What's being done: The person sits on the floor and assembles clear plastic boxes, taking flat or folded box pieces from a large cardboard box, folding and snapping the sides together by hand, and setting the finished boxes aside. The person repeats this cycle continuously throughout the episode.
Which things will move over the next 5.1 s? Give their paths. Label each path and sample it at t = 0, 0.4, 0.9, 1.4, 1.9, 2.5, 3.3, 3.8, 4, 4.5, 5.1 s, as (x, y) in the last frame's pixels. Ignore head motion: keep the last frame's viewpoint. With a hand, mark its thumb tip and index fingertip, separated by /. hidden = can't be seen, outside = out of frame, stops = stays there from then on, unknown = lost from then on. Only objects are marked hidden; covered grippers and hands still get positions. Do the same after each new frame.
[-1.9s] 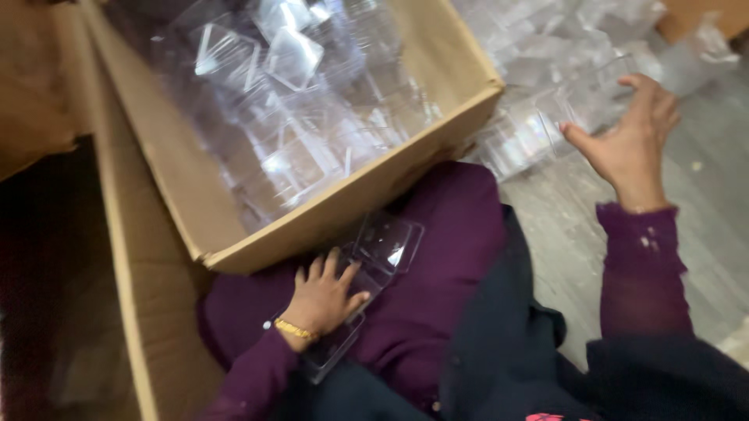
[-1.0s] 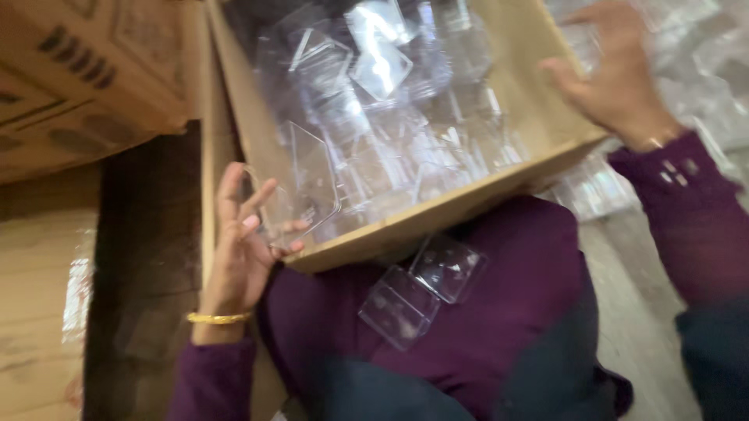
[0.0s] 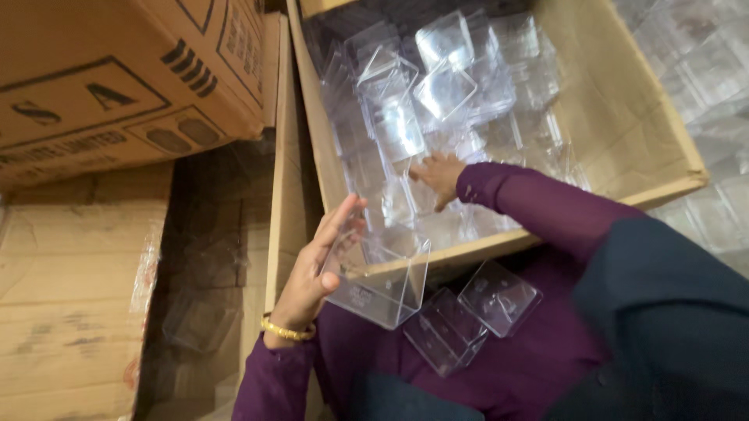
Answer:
clear plastic box body: (377, 271) (371, 261) (382, 265) (376, 267) (380, 263) (384, 271) outside outside outside hidden hidden
clear plastic lid: (431, 187) (431, 169) (419, 260) (413, 263) (409, 260) (388, 263) outside outside outside hidden hidden
clear plastic box body: (446, 332) (446, 332) (446, 332) (446, 332) (446, 332) (446, 332) (446, 332) (433, 318) (458, 295) (341, 218) (373, 220)
left hand: (334, 278)/(354, 195) (355, 271)/(337, 177) (398, 294)/(344, 179) (409, 301)/(354, 182) (407, 295)/(364, 186) (331, 224)/(357, 204) (462, 335)/(475, 289) (437, 350)/(438, 339) (429, 345)/(435, 277) (318, 230)/(316, 198) (339, 247)/(330, 225)
right hand: (440, 213)/(415, 178) (432, 187)/(417, 113) (416, 292)/(396, 179) (420, 297)/(394, 190) (415, 302)/(384, 187) (398, 277)/(419, 225) (708, 231)/outside outside outside (486, 193)/(469, 165) (485, 223)/(441, 195)

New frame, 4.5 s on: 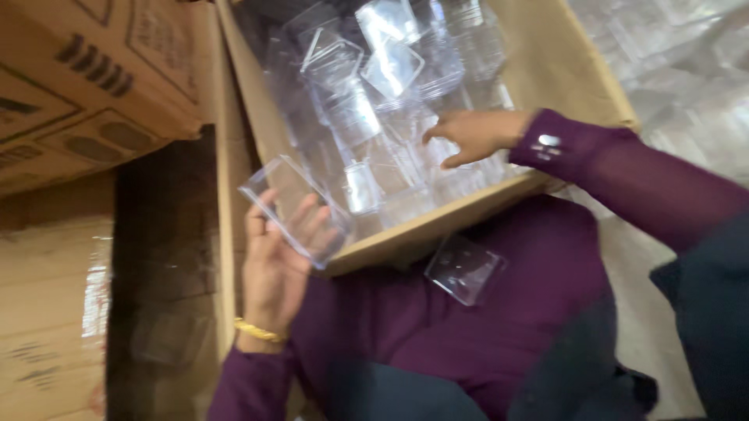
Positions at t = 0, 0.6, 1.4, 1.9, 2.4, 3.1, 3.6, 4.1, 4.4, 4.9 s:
clear plastic box body: (298, 210) (323, 208) (340, 254) (332, 265) (337, 267) (343, 257) (328, 265) (521, 248) outside outside
clear plastic lid: hidden (421, 197) (379, 279) (346, 292) (348, 292) (340, 266) (315, 273) (544, 247) outside outside
left hand: (275, 225)/(271, 193) (296, 240)/(286, 219) (381, 285)/(315, 176) (400, 304)/(316, 180) (409, 300)/(311, 182) (336, 227)/(324, 180) (292, 207)/(317, 197) (407, 259)/(390, 192) (363, 198)/(347, 180) (359, 201)/(344, 187)
right hand: (446, 168)/(427, 142) (452, 198)/(406, 176) (395, 263)/(377, 181) (400, 291)/(352, 173) (408, 295)/(360, 182) (383, 279)/(362, 169) (362, 264)/(365, 205) (506, 267)/(516, 198) (741, 158)/outside (730, 157)/outside

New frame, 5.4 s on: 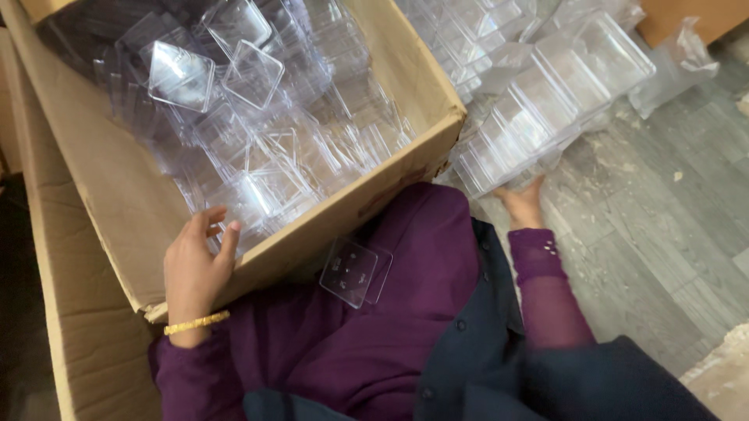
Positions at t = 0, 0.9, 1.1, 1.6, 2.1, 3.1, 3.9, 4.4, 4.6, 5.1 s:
clear plastic box with lid: (536, 108) (524, 60) (522, 57) (520, 50) hidden hidden hidden hidden hidden hidden
clear plastic box body: (571, 82) (557, 29) (556, 24) (550, 12) hidden hidden hidden hidden hidden hidden
clear plastic lid: (577, 77) (563, 23) (561, 19) (555, 6) hidden hidden hidden hidden hidden hidden
clear plastic box body: (611, 56) outside outside outside hidden hidden hidden hidden hidden hidden
clear plastic lid: (618, 50) outside outside outside hidden hidden hidden hidden hidden hidden
clear plastic box body: (356, 272) (356, 272) (356, 272) (356, 272) (356, 269) (340, 317) (158, 262) (147, 292) (143, 293) (114, 313)
clear plastic lid: (253, 76) (253, 76) (253, 76) (253, 76) (253, 76) (253, 76) (253, 76) (286, 85) (302, 129) (283, 165)
stack of clear plastic boxes: (491, 152) (492, 95) (492, 92) (494, 81) hidden hidden hidden hidden hidden hidden
left hand: (235, 223)/(220, 212) (246, 238)/(233, 224) (249, 232)/(237, 221) (259, 215)/(246, 204) (258, 207)/(246, 197) (263, 209)/(254, 196) (179, 286)/(186, 224) (116, 313)/(188, 239) (114, 311)/(183, 232) (67, 312)/(104, 212)
right hand: (496, 190)/(541, 163) (477, 118)/(505, 103) (479, 107)/(505, 97) (474, 171)/(487, 149) (374, 250)/(374, 226) (379, 285)/(352, 257) (302, 227)/(243, 188) (328, 95)/(304, 78) (339, 147)/(305, 132) (287, 164)/(278, 139)

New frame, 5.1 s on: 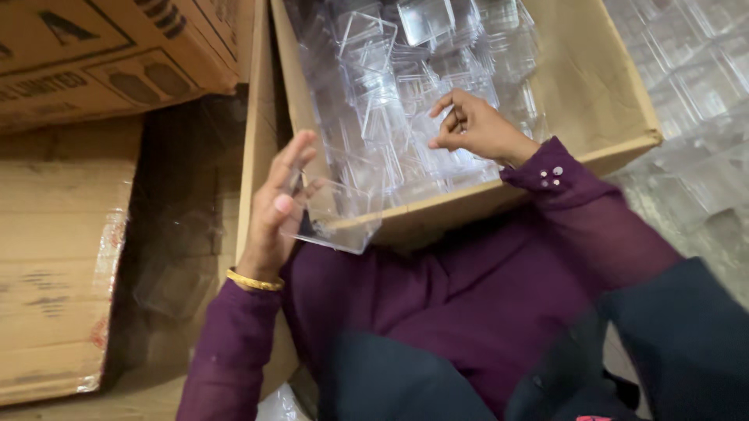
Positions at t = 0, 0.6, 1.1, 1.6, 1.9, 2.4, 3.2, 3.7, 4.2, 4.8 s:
clear plastic box body: (331, 210) (356, 212) (347, 212) (356, 217) (356, 216) (367, 215) (420, 235) (641, 211) (625, 219) (625, 219)
clear plastic lid: (431, 143) (399, 202) (387, 191) (390, 204) (389, 206) (378, 203) (447, 230) (643, 205) (627, 215) (627, 215)
left hand: (285, 199)/(302, 134) (353, 236)/(320, 136) (390, 262)/(335, 147) (400, 265)/(345, 148) (400, 263)/(338, 149) (332, 195)/(336, 143) (428, 271)/(422, 199) (213, 227)/(202, 209) (237, 277)/(214, 267) (198, 289)/(188, 285)
right hand: (434, 143)/(432, 119) (406, 234)/(399, 184) (406, 253)/(382, 126) (415, 262)/(373, 148) (414, 263)/(370, 150) (401, 267)/(390, 146) (455, 283)/(440, 211) (618, 224)/(667, 210) unknown

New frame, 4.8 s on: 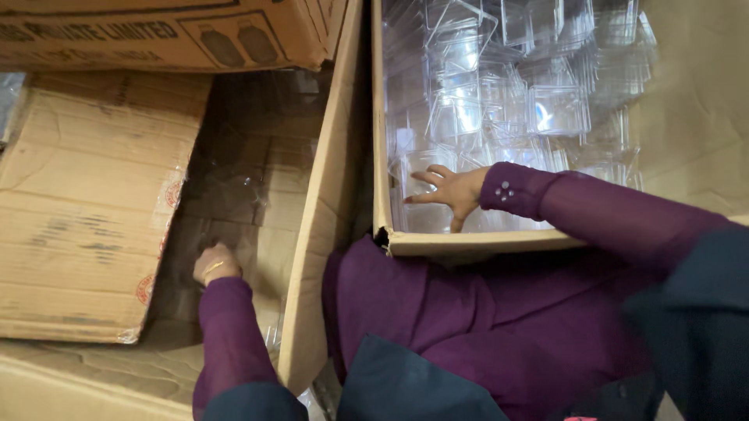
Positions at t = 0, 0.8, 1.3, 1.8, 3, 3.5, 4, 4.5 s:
clear plastic box body: hidden (216, 121) (411, 168) (405, 168) (393, 193) (407, 203) (413, 198) (417, 202)
clear plastic box body: hidden (266, 150) (456, 198) (468, 284) (468, 292) stops
clear plastic lid: (424, 187) (435, 170) (564, 220) (524, 275) (456, 201) (467, 203) (463, 210) (460, 206)
left hand: (231, 251)/(222, 246) (177, 125)/(218, 111) (385, 147)/(391, 125) (386, 155)/(395, 126) (365, 149)/(416, 152) (383, 162)/(420, 155) (391, 167)/(424, 159) (394, 170)/(425, 163)
right hand: (459, 235)/(405, 199) (457, 168)/(428, 148) (589, 214)/(558, 217) (503, 299)/(490, 285) (451, 247)/(459, 184) (447, 263)/(490, 136) (440, 272)/(465, 150) (443, 278)/(461, 151)

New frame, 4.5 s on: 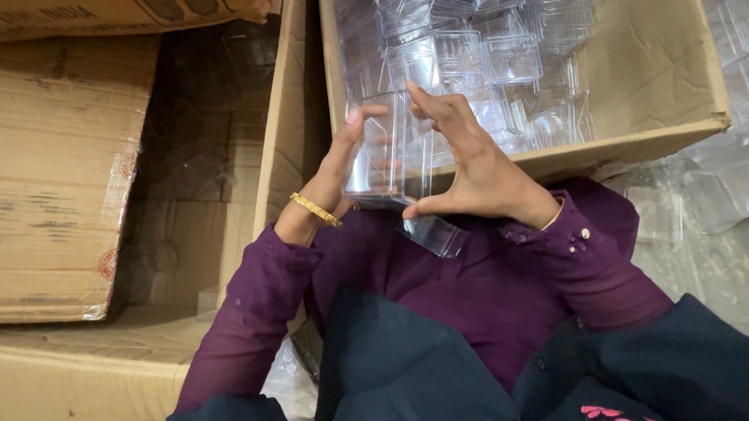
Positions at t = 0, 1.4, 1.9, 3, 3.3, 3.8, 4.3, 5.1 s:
clear plastic box body: (377, 150) (392, 147) outside (684, 203) stops
clear plastic box body: (432, 234) (432, 234) (454, 243) (369, 137) (408, 170) (423, 175) (397, 158) (402, 151)
clear plastic lid: (417, 146) (408, 140) outside (691, 199) (697, 203) stops
clear plastic lid: hidden hidden hidden hidden hidden (523, 117) (429, 127) (440, 148)
left hand: (349, 117)/(383, 114) (372, 115)/(374, 89) (436, 260)/(474, 226) (373, 165)/(363, 98) (389, 204)/(379, 180) (401, 222)/(386, 143) (404, 211)/(368, 95) (426, 219)/(383, 84)
right hand: (408, 220)/(410, 87) (409, 194)/(410, 120) (699, 191)/outside (653, 199)/(713, 190) (648, 73)/(664, 48) (531, 111)/(524, 101) (444, 191)/(443, 158) (436, 214)/(435, 77)

